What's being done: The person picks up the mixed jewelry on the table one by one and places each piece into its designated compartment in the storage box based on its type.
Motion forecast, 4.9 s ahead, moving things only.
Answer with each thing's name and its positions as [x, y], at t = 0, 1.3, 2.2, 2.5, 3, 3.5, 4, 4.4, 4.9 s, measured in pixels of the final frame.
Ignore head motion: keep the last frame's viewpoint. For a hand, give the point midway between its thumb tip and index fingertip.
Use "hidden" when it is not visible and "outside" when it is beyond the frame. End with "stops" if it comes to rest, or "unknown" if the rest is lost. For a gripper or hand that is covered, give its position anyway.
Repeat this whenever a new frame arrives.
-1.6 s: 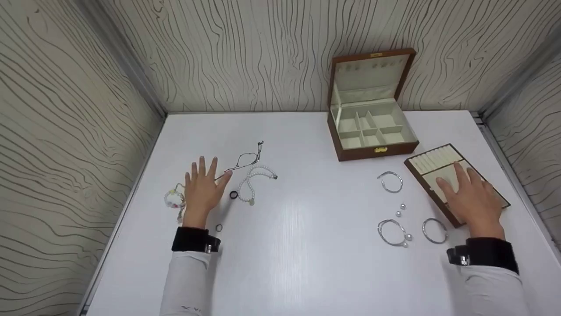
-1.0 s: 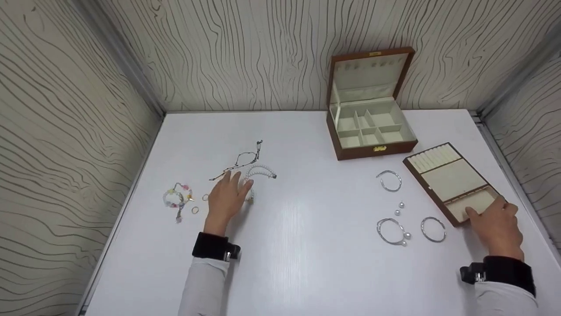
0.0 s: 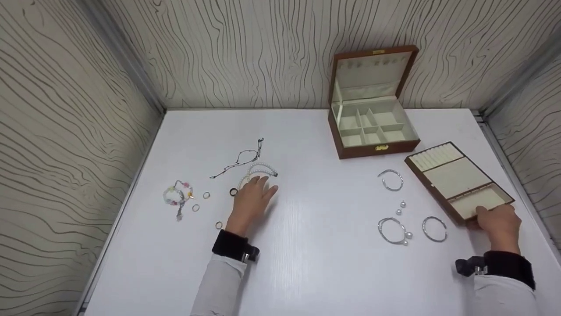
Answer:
brown jewelry tray with cream lining: hidden [421, 190] [344, 190] [333, 189] [320, 188] stops
left hand: [279, 189] [292, 190] [308, 200] [302, 200] [289, 203] [291, 202] [292, 206] [271, 203] [245, 197]

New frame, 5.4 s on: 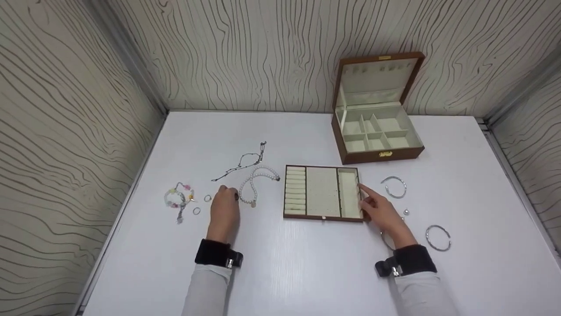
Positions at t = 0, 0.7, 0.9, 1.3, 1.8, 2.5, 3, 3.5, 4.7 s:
black ring: [237, 196] [237, 194] [247, 191] [275, 200] [293, 203] [295, 208] stops
left hand: [245, 203] [247, 200] [257, 200] [285, 209] [299, 212] stops

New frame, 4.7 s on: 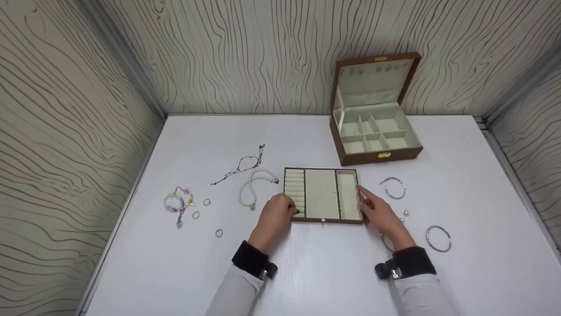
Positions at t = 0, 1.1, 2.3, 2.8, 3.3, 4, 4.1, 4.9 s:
small silver ring with stone: [207, 202] [207, 202] hidden [216, 199] [224, 198] [253, 193] [259, 193] [293, 201]
left hand: [302, 218] [284, 212] [219, 210] [222, 209] [232, 207] [261, 203] [267, 202] [301, 210]

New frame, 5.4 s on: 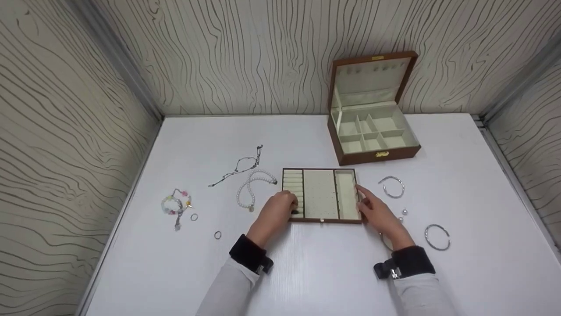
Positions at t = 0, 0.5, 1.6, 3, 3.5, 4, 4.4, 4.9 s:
thin dark metal ring: [217, 235] [217, 235] [217, 235] [217, 235] [219, 232] [223, 225] [234, 213] [259, 206]
left hand: [303, 214] [301, 214] [297, 213] [225, 239] [227, 241] [232, 234] [243, 220] [267, 214]

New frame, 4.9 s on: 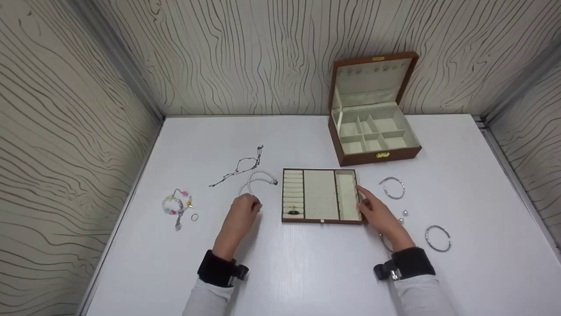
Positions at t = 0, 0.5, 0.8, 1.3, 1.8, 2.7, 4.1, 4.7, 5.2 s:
thin dark metal ring: [259, 206] [282, 203] [288, 199] [293, 199] stops
left hand: [267, 215] [289, 213] [296, 208] [300, 208] [300, 210] [299, 210] [299, 209] [281, 208] [218, 216]

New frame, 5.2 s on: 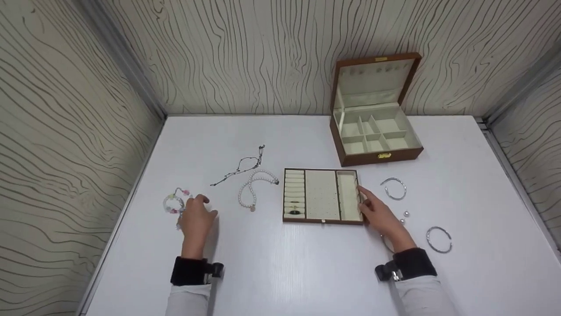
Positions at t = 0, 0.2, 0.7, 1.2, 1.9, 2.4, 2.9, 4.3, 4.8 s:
thin silver ring: [196, 216] [196, 215] [197, 215] [197, 214] [203, 209] [231, 197] [257, 195] [292, 191] [296, 193]
left hand: [220, 215] [207, 220] [202, 224] [203, 225] [212, 218] [241, 204] [266, 202] [299, 198] [302, 201]

